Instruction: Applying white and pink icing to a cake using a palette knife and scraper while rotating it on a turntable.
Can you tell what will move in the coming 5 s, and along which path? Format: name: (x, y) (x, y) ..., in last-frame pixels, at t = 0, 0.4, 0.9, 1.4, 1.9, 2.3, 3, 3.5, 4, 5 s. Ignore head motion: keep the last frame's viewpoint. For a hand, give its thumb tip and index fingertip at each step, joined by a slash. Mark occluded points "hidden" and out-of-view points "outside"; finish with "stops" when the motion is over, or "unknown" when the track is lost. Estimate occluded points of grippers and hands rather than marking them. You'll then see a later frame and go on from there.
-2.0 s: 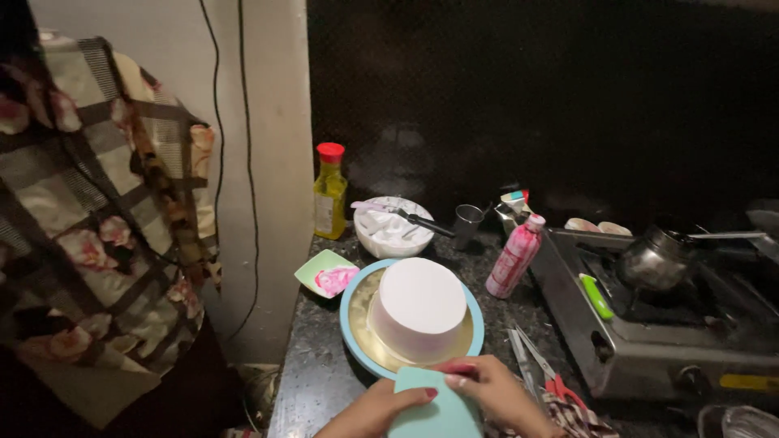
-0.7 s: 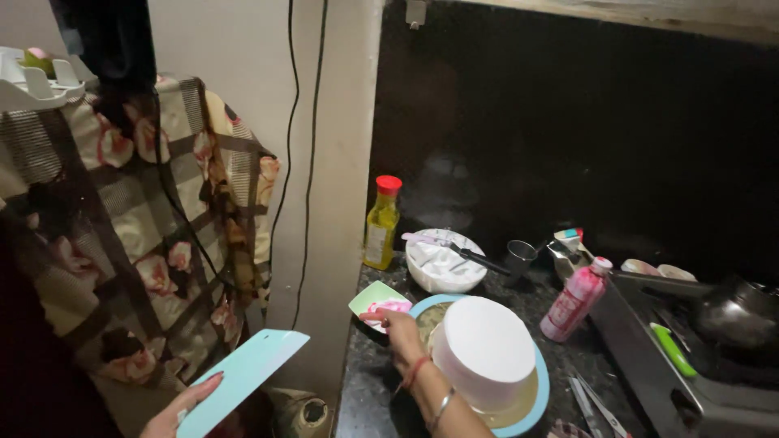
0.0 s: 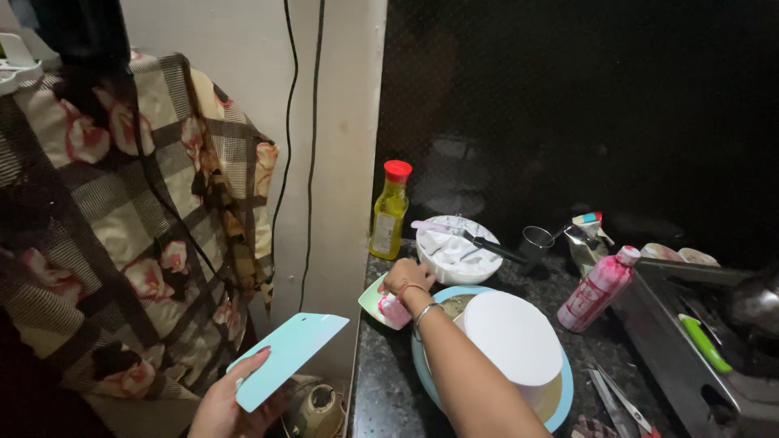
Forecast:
light blue plastic cake scraper: (287, 356) (280, 363) (280, 369) (286, 369) (293, 372) (344, 377) outside (704, 404) (658, 388) (702, 424)
long steel palette knife: (610, 405) (610, 405) (610, 405) (610, 405) (610, 405) (610, 405) (610, 405) (610, 405) (610, 405) (643, 434)
blue turntable with white iced cake: (499, 359) (499, 359) (499, 359) (499, 359) (499, 359) (499, 359) (516, 372) (553, 381) (556, 378) (577, 392)
left hand: (259, 352)/(278, 347) (252, 361)/(267, 357) (256, 363)/(270, 363) (262, 362)/(277, 354) (257, 376)/(272, 360) (312, 365)/(321, 365) (429, 384)/(429, 384) (439, 376)/(438, 396) (431, 374)/(437, 395) (445, 385)/(446, 405)
right hand: (382, 289)/(391, 278) (386, 294)/(393, 280) (394, 281)/(399, 277) (390, 279)/(400, 276) (387, 316)/(389, 316) (399, 331)/(402, 322) outside/(687, 427) (620, 395)/(621, 377) (605, 381)/(599, 369) outside/(645, 424)

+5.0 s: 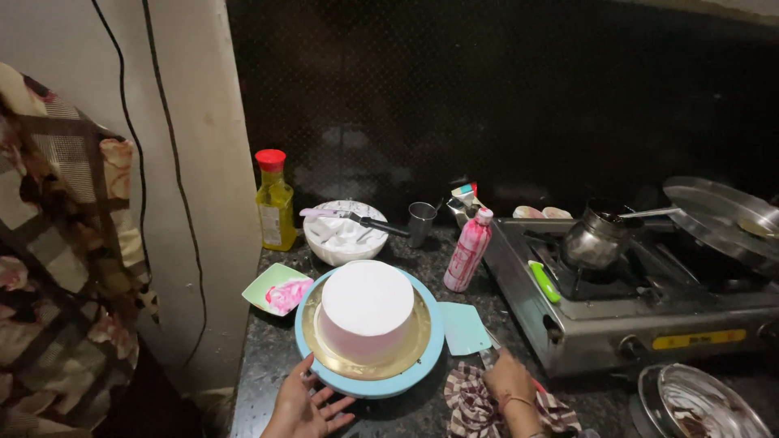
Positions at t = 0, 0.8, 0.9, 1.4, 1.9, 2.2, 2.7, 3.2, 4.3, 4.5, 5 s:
long steel palette knife: (489, 361) (523, 336) (526, 310) (430, 306) (469, 297) (467, 319) (470, 321) (465, 330) stops
maroon and white checked cloth: (487, 404) (487, 404) (487, 404) (487, 404) (487, 404) (487, 404) (487, 404) (470, 403) (452, 388) (447, 379) (448, 381)
left hand: (310, 356)/(322, 376) (365, 388)/(372, 394) (397, 387)/(408, 389) (461, 393)/(457, 396) (307, 360)/(312, 370) (280, 344)/(289, 353) (292, 356)/(308, 365) (304, 368)/(321, 380) (308, 352)/(292, 348) (304, 346)/(290, 343) (304, 341)/(293, 337)
right hand: (490, 367)/(499, 355) (521, 354)/(532, 345) (514, 311)/(522, 299) (445, 327)/(437, 312) (459, 325)/(461, 323) (473, 351)/(485, 336) (482, 340)/(487, 323) (481, 367)/(483, 365) (430, 332)/(429, 330) (433, 322)/(428, 314) (448, 365)/(454, 354)

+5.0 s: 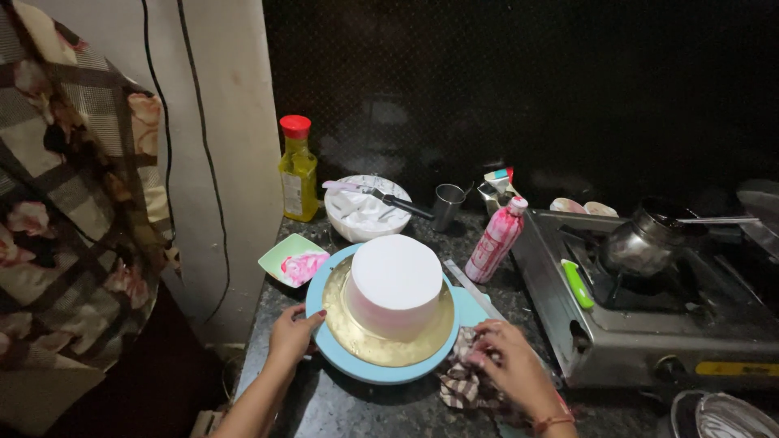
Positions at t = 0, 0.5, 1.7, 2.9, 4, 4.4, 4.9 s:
maroon and white checked cloth: (471, 375) (472, 368) (487, 379) (493, 393) (505, 416) (490, 396) (493, 400)
left hand: (323, 314)/(312, 308) (326, 313)/(312, 308) (328, 315)/(313, 312) (450, 363)/(451, 364) (468, 390)/(458, 370) (353, 330)/(343, 334) (310, 293)/(313, 310)
right hand: (471, 356)/(478, 346) (450, 311)/(453, 302) (456, 323)/(456, 318) (492, 391)/(509, 364) (498, 375)/(485, 366) (471, 318)/(465, 324) (448, 317)/(453, 307)

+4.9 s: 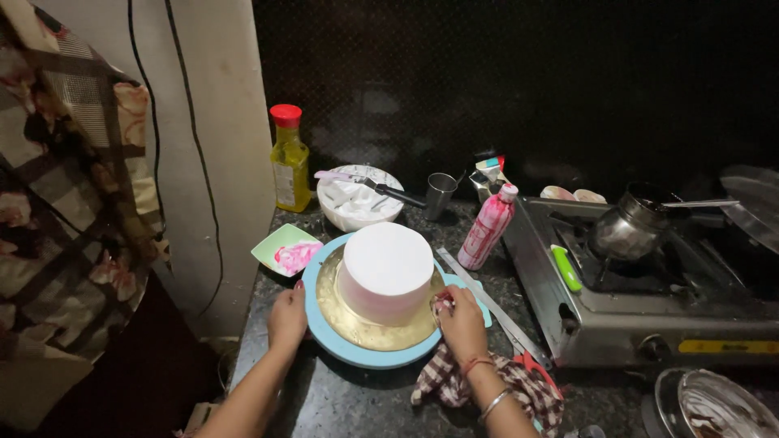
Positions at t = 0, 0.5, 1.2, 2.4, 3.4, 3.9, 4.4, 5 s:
maroon and white checked cloth: (481, 382) (495, 384) (492, 385) (497, 383) stops
left hand: (300, 284)/(304, 302) (304, 286)/(302, 300) (304, 298)/(306, 314) (314, 320)/(322, 329) (336, 342)/(340, 343) (324, 328)/(327, 337) (344, 348)/(350, 352) (331, 336)/(335, 343)
right hand: (438, 304)/(443, 294) (428, 326)/(424, 308) (419, 341)/(409, 318) (418, 341)/(403, 319) (422, 336)/(408, 319) (428, 328)/(418, 316) (423, 342)/(407, 326) (428, 341)/(415, 326)

